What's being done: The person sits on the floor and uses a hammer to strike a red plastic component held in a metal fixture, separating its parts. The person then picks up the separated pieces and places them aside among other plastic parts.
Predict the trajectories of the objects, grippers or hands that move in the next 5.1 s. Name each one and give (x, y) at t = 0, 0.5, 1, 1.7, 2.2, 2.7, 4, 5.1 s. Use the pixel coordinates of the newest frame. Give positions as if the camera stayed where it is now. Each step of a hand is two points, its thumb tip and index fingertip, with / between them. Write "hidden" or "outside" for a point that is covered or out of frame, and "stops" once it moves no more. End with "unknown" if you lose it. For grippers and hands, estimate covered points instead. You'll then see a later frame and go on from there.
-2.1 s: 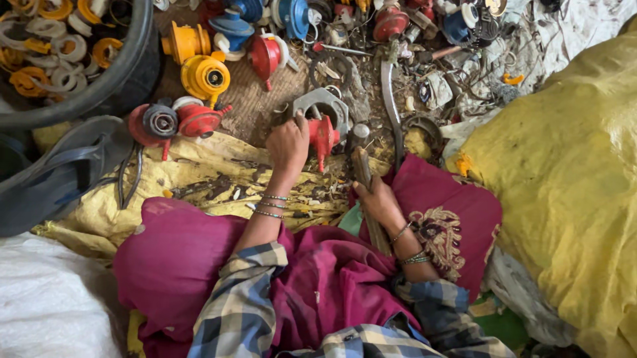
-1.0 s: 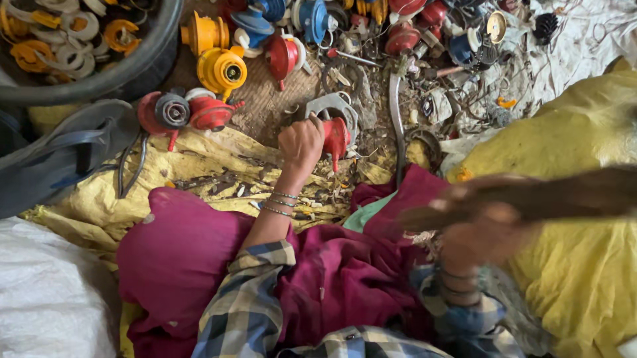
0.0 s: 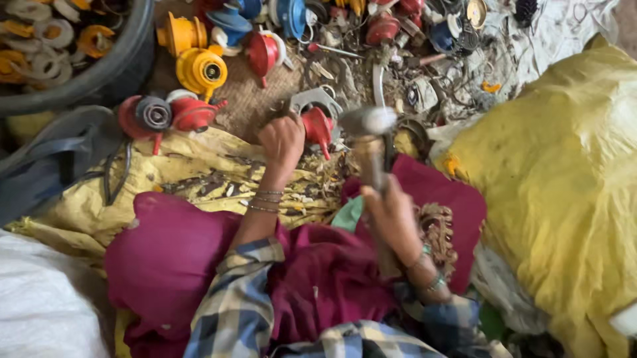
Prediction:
wooden-handled hammer: (373, 174) (355, 164) (365, 180) (356, 183) (355, 182) (355, 182) (488, 166) (351, 171)
red gas regulator: (317, 127) (314, 123) (312, 118) (303, 139) (305, 126) (298, 121) (310, 124) (306, 126)
left hand: (300, 113)/(294, 131) (296, 110)/(292, 129) (297, 107)/(287, 115) (281, 115)/(275, 136) (289, 110)/(283, 128) (281, 110)/(275, 135) (289, 108)/(288, 120) (287, 108)/(287, 125)
right hand: (370, 195)/(373, 189) (356, 183)/(368, 178) (362, 176)/(356, 185) (351, 178)/(349, 187) (351, 178)/(349, 186) (345, 180)/(347, 187) (438, 198)/(452, 176) (347, 180)/(355, 169)

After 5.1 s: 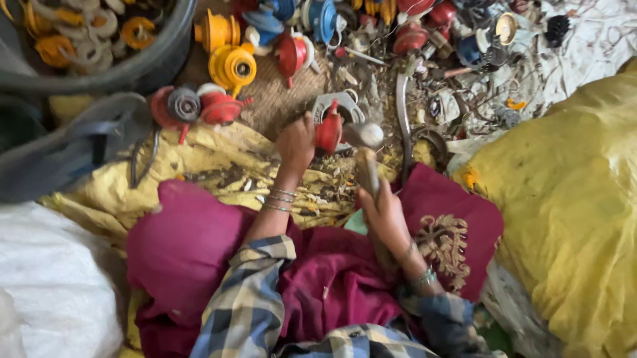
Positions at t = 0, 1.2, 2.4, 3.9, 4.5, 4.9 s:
wooden-handled hammer: (369, 179) (580, 212) (473, 155) (528, 165) (425, 170) (541, 179)
right hand: (365, 187)/(373, 177) (535, 237)/(535, 204) (445, 185)/(436, 191) (497, 193)/(481, 180) (419, 186)/(415, 188) (458, 201)/(454, 189)

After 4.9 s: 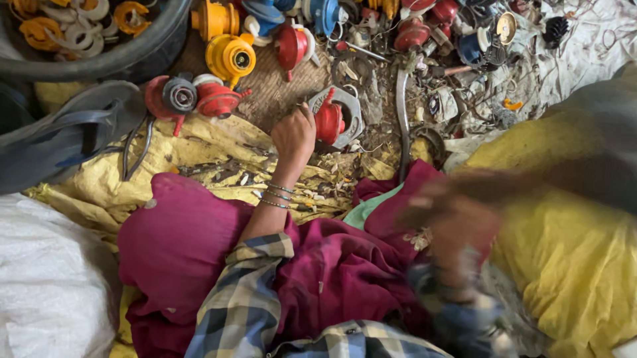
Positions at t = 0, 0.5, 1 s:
wooden-handled hammer: (538, 182) (395, 162) (365, 181)
red gas regulator: (327, 120) (317, 112) (306, 120)
left hand: (306, 105)/(303, 124) (300, 105)/(298, 126) (295, 98)/(292, 106)
right hand: (456, 201)/(451, 188) (391, 176)/(389, 179) (375, 169)/(366, 170)

